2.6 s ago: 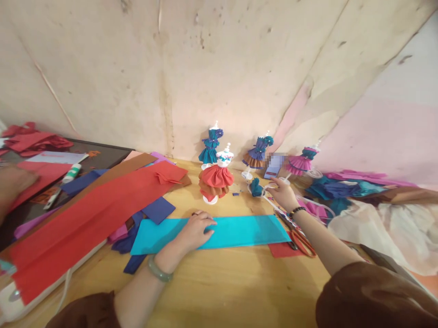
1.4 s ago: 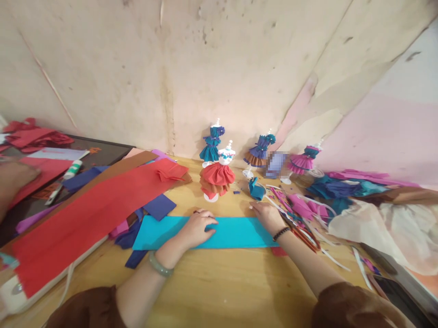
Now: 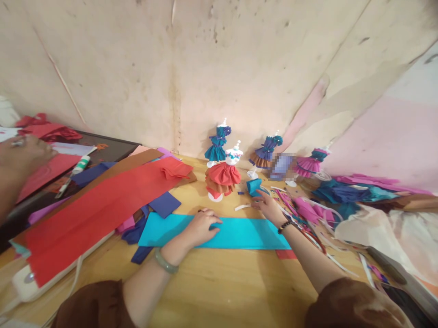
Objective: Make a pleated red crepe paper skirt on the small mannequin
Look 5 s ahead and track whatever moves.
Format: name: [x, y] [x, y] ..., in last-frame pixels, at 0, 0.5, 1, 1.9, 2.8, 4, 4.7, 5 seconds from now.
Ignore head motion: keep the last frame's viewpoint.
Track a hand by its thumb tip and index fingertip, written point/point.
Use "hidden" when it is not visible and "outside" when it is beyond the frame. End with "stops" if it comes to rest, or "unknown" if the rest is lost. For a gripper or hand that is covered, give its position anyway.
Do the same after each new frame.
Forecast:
thin white strip: [242, 208] [247, 198] [253, 200] hidden [247, 196] stops
left hand: [219, 230]/[224, 225] [219, 229]/[224, 225] [219, 228]/[224, 224] [219, 228]/[224, 225] [218, 226]/[223, 224] [226, 239]/[223, 234] [219, 229]/[224, 230] [215, 227]/[219, 222]
right hand: [258, 204]/[252, 191] [273, 201]/[264, 195] [275, 202]/[266, 199] unknown

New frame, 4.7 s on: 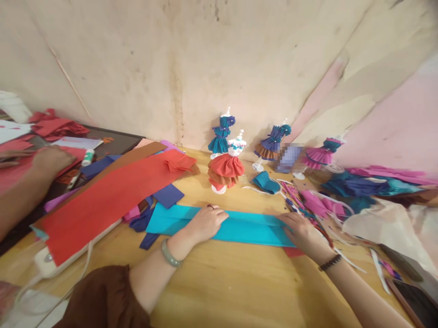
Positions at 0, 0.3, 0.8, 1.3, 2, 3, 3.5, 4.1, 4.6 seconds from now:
long turquoise crepe paper sheet: [228, 226] [225, 227] [228, 231] [237, 210] [223, 214] [228, 221] [229, 227] [234, 231] [216, 211]
left hand: [221, 220]/[226, 221] [217, 217]/[221, 213] [217, 221]/[220, 217] [218, 202]/[231, 192] [203, 225]/[204, 228] [222, 233]/[221, 212] [224, 229]/[222, 210] [181, 194]/[189, 193] [169, 175]/[147, 160]
right hand: [284, 224]/[274, 219] [284, 225]/[269, 216] [299, 234]/[285, 227] [324, 229]/[314, 216] [292, 248]/[274, 236] [280, 204]/[273, 198] [260, 213]/[257, 214] [292, 235]/[285, 229] [235, 205]/[234, 211]

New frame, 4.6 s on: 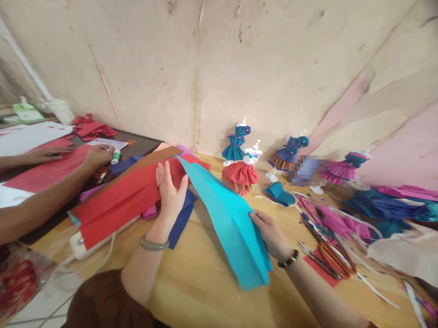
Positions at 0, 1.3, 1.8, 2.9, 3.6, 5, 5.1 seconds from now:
long turquoise crepe paper sheet: [227, 215] [214, 216] [212, 212] [210, 207] [209, 206] [212, 202] [212, 202]
small black thread snips: [319, 261] [319, 261] [319, 261] [319, 261] [319, 261] [299, 254] [302, 246]
left hand: [185, 176]/[167, 161] [188, 193]/[176, 180] [189, 192]/[177, 181] [190, 194]/[182, 180] [189, 193]/[182, 180] [241, 261]/[236, 255] [242, 261]/[236, 254]
right hand: [247, 211]/[245, 218] [244, 284]/[237, 276] [251, 274]/[242, 269] [293, 260]/[281, 253] [346, 257]/[334, 253] [302, 255]/[296, 250] [304, 248]/[298, 243]

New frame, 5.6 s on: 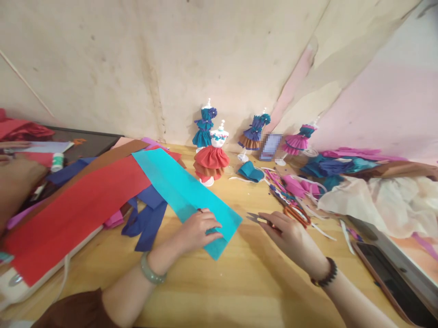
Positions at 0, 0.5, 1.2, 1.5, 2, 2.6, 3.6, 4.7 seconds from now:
small black thread snips: [260, 220] [239, 231] [234, 218] [263, 211] [274, 218] [270, 214] [241, 210] [248, 240]
left hand: [224, 236]/[222, 231] [225, 230]/[223, 232] [219, 218]/[221, 224] [222, 226]/[222, 219] [217, 263]/[216, 254] [215, 265]/[218, 254] [209, 232]/[216, 235] [214, 234]/[214, 241]
right hand: [263, 222]/[257, 218] [239, 236]/[233, 229] [217, 219]/[221, 228] [246, 208]/[247, 215] [267, 216]/[263, 214] [270, 217]/[265, 218] [236, 210]/[237, 212] [251, 243]/[248, 238]

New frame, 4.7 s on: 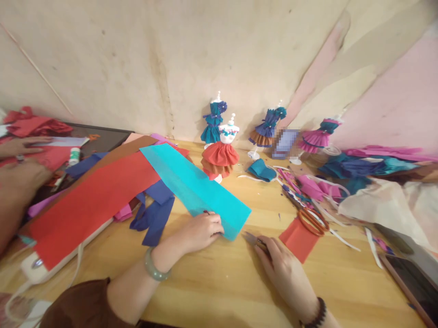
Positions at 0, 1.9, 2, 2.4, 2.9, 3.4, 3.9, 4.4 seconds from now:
long turquoise crepe paper sheet: [195, 189] [214, 208] [217, 208] [223, 215] [223, 213] [222, 214] [223, 212] [228, 203]
small black thread snips: [256, 241] [270, 219] [278, 227] hidden hidden hidden hidden hidden
left hand: [221, 232]/[221, 239] [228, 238]/[232, 240] [229, 240]/[237, 240] [214, 228]/[221, 227] [209, 220]/[215, 223] [210, 223]/[217, 220] [200, 190]/[202, 195] [180, 180]/[179, 173]
right hand: [259, 245]/[256, 240] [261, 219]/[256, 219] [267, 226]/[263, 226] [262, 250]/[260, 234] [265, 272]/[261, 258] [248, 210]/[245, 209] [267, 226]/[258, 222] [301, 249]/[279, 232]

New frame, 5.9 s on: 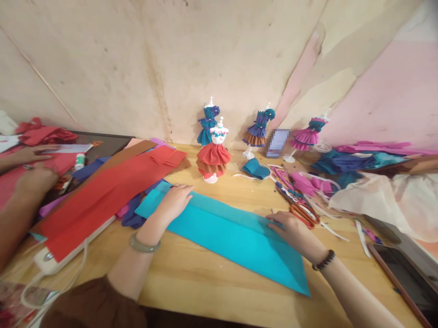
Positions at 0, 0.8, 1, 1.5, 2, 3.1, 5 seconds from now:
long turquoise crepe paper sheet: [222, 233] [223, 231] [224, 230] [224, 234] [226, 212] [217, 223] [218, 225]
left hand: [190, 195]/[195, 191] [195, 196]/[197, 190] [190, 203]/[192, 188] [189, 206]/[185, 205] [176, 191]/[184, 195] [164, 231]/[168, 230] unknown
right hand: [269, 222]/[266, 221] [277, 225]/[274, 219] [292, 237]/[291, 227] [294, 250]/[292, 235] [310, 231]/[307, 229] [297, 240]/[300, 248] [292, 227]/[297, 237]

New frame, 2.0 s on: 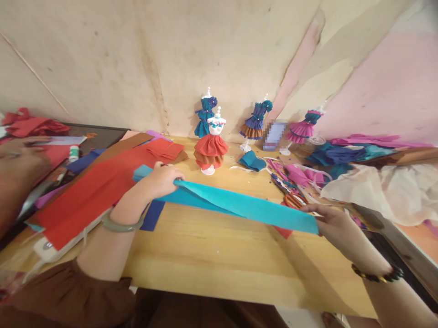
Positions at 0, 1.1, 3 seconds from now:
long turquoise crepe paper sheet: [222, 201] [214, 213] [215, 215]
left hand: [173, 182]/[181, 186] [162, 220]/[166, 220] unknown
right hand: [301, 218]/[298, 216] [289, 226]/[292, 234] [285, 215]/[289, 225]

